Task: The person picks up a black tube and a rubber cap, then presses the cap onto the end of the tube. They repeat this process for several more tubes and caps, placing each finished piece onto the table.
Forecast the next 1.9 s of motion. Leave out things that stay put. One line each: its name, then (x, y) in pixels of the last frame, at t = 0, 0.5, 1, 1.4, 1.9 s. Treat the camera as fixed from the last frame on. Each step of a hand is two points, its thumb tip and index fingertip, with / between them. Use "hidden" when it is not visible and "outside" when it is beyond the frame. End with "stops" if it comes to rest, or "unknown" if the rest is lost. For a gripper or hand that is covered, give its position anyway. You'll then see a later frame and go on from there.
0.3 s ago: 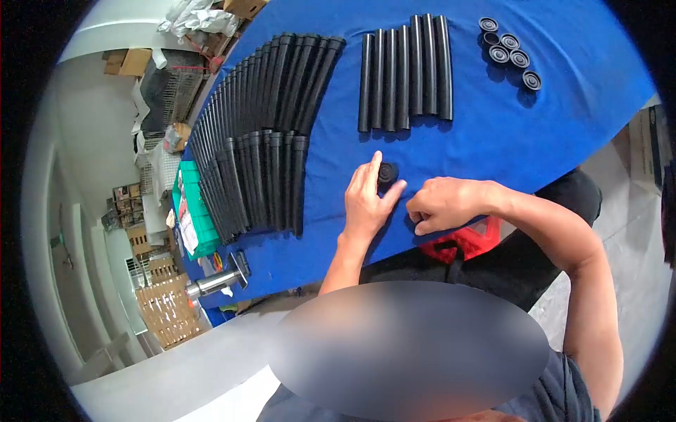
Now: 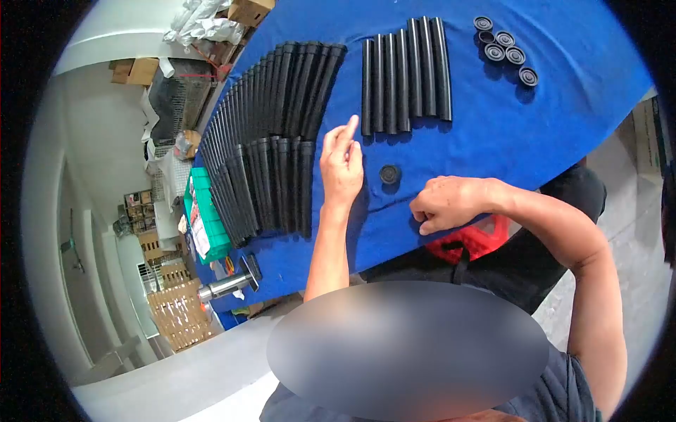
black plastic tube: (368, 88) (353, 84) (337, 167) (391, 220) (394, 219)
left hand: (357, 144)/(354, 121) (358, 103)/(342, 93) (356, 195)/(342, 183) (389, 240)/(376, 218) (382, 242)/(381, 222)
right hand: (425, 232)/(427, 220) (425, 226)/(426, 214) (406, 227)/(393, 201) (405, 232)/(381, 216) (407, 234)/(387, 217)

